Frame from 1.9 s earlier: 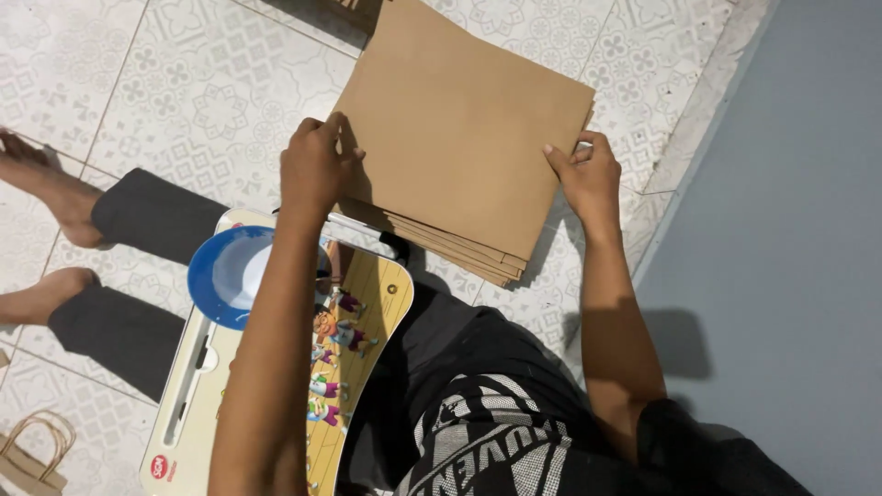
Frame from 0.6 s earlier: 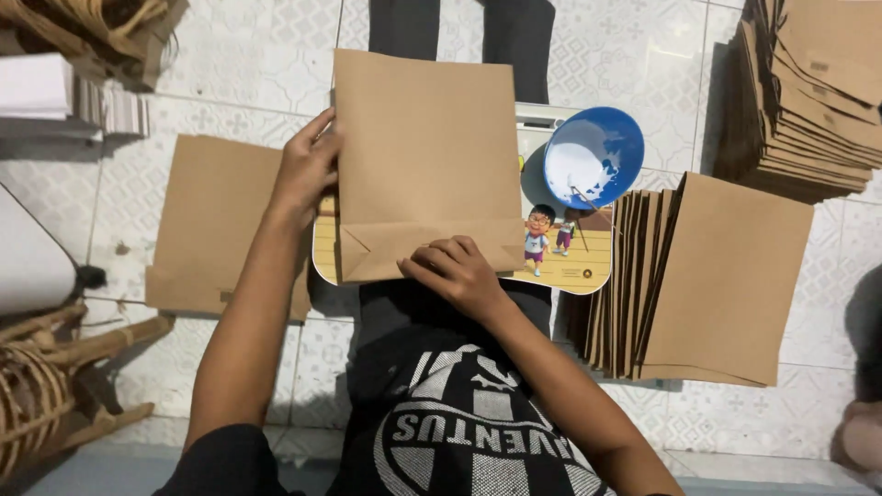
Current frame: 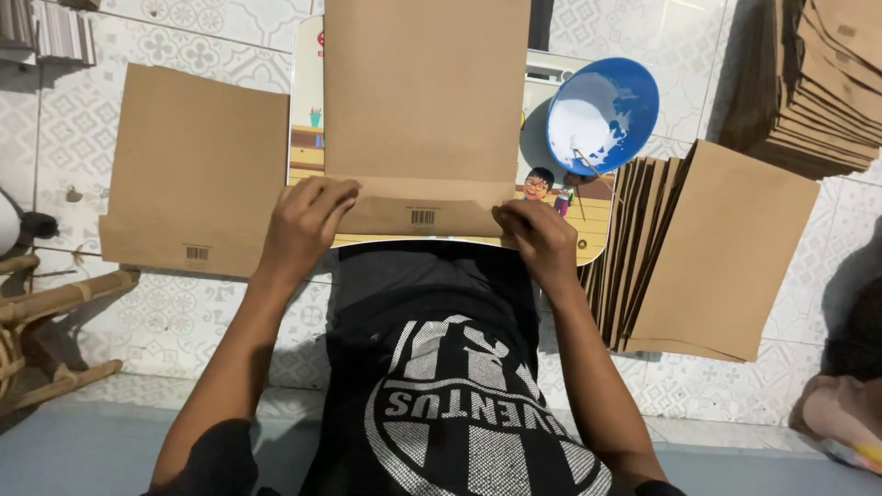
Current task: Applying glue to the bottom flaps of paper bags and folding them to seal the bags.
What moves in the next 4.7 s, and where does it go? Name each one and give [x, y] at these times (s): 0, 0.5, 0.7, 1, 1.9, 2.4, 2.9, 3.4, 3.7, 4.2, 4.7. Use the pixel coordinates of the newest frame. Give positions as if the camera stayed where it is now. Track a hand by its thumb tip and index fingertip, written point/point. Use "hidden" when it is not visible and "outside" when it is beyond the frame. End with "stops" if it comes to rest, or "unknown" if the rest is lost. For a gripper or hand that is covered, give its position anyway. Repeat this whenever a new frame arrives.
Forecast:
brown paper bag: [423, 110] [438, 120] [444, 126] [436, 128] [425, 122] [425, 125] stops
thin glue brush: [593, 168] [593, 168] [593, 168] [593, 168] [608, 166] [629, 177] [634, 173] [618, 178] [609, 178] [637, 166] [530, 178]
left hand: [356, 201]/[361, 184] [370, 241]/[375, 209] [400, 252]/[407, 185] [454, 236]/[461, 177] [468, 222]/[465, 170] stops
right hand: [502, 215]/[501, 205] [500, 229]/[497, 223] [480, 255]/[494, 191] [468, 252]/[483, 171] [607, 188]/[609, 176] [629, 202]/[629, 188] [644, 200]/[638, 189] [627, 185]/[614, 179] [616, 181]/[608, 177] [671, 204]/[659, 194] [555, 206]/[551, 197]

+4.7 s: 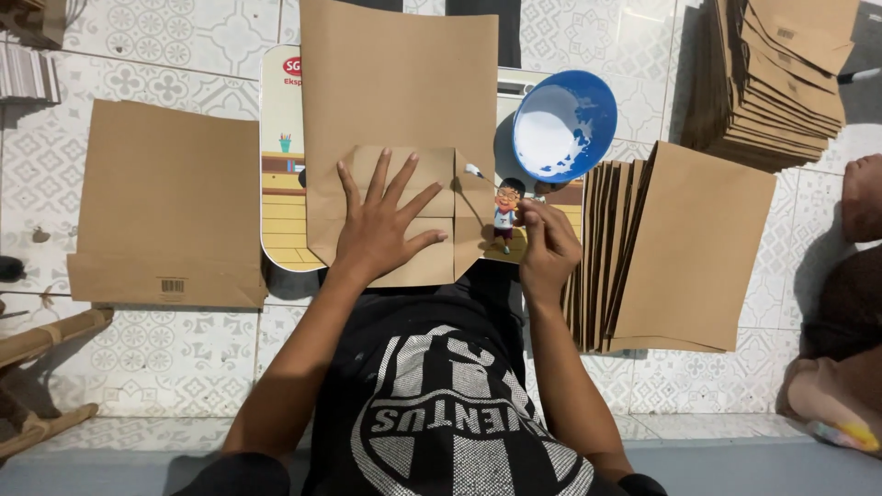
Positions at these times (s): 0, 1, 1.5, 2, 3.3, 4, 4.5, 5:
right hand: [527, 210]/[522, 202] [511, 217]/[510, 214] [506, 215]/[505, 210] [513, 219]/[509, 215] [523, 222]/[524, 216] [505, 215]/[506, 209] [510, 207]/[508, 199] [518, 218]/[518, 213]

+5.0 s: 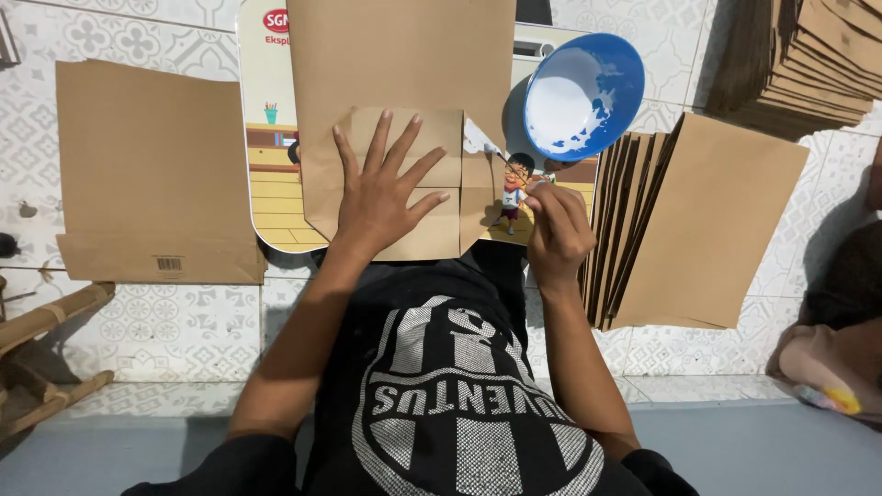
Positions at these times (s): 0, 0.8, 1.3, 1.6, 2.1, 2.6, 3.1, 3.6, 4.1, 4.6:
brown paper bag: [401, 107] [401, 108] [401, 106] [400, 103] [402, 100] [399, 88] [401, 101] [404, 100] [404, 100] [400, 87]
thin glue brush: [513, 167] [485, 147] [485, 148] [477, 132] [508, 141] [445, 131] [365, 145] [377, 132] [361, 145] [331, 160]
left hand: [447, 196]/[443, 152] [447, 197]/[440, 154] [446, 197]/[439, 154] [444, 197]/[437, 154] [382, 156]/[378, 131] [340, 156]/[320, 134] [330, 165]/[312, 139] [334, 165]/[315, 138] [346, 171]/[313, 139] [342, 169]/[306, 137]
right hand: [527, 195]/[527, 190] [497, 170]/[496, 163] [500, 172]/[499, 164] [492, 156]/[492, 146] [553, 164]/[543, 155] [482, 148]/[485, 143] [389, 154]/[397, 149] [397, 140]/[401, 137] [371, 157]/[374, 163] [352, 173]/[355, 179]

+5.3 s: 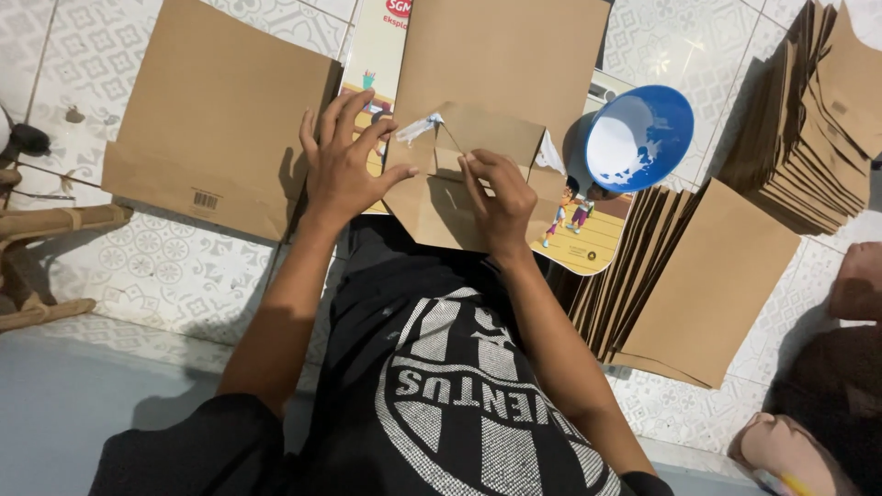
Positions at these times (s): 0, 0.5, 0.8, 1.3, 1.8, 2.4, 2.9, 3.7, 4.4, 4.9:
thin glue brush: [453, 141] [454, 133] [443, 142] [417, 157] [416, 155] [418, 160] [437, 160] [434, 164] [451, 154] [450, 158]
right hand: [461, 165]/[470, 166] [465, 146]/[466, 153] [452, 159]/[456, 165] [432, 182]/[438, 182] [431, 181]/[437, 180] [430, 185]/[436, 186] [448, 185]/[454, 182] [445, 179]/[448, 187] [464, 160]/[466, 168] [464, 171]/[467, 178]

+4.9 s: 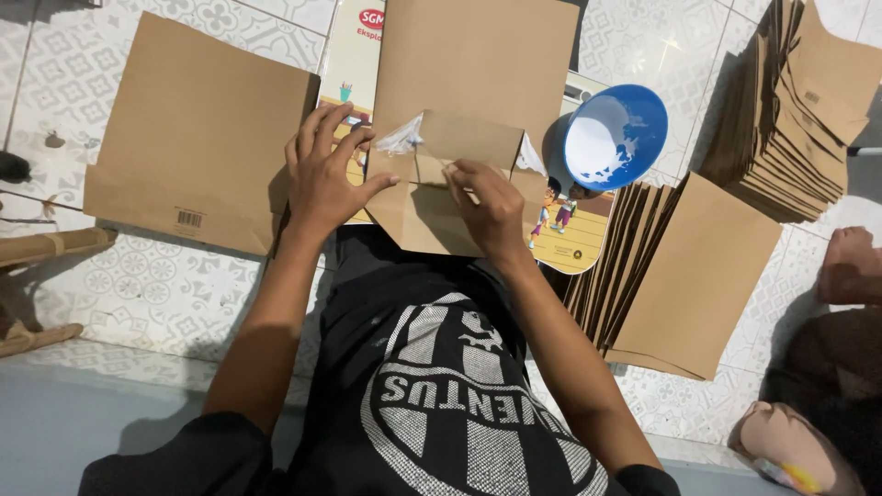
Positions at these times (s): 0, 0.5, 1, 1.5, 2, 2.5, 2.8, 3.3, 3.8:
brown paper bag: [470, 116] [471, 118] [468, 119] [484, 126] [484, 132] [493, 140] stops
thin glue brush: [433, 158] [415, 167] [459, 147] [631, 172] [644, 196] stops
left hand: [398, 178]/[372, 135] [400, 179]/[371, 137] [399, 184]/[374, 139] [414, 179]/[394, 137] [403, 176]/[393, 143] [401, 181]/[397, 152] [408, 183]/[405, 160] [407, 182]/[414, 156] [430, 198]/[428, 162]
right hand: [447, 170]/[450, 177] [429, 176]/[432, 183] [471, 168]/[474, 174] [637, 180]/[644, 177] [603, 221]/[612, 215] [535, 229]/[570, 185] [529, 231]/[564, 191] [536, 224]/[582, 181] [528, 218]/[575, 178]

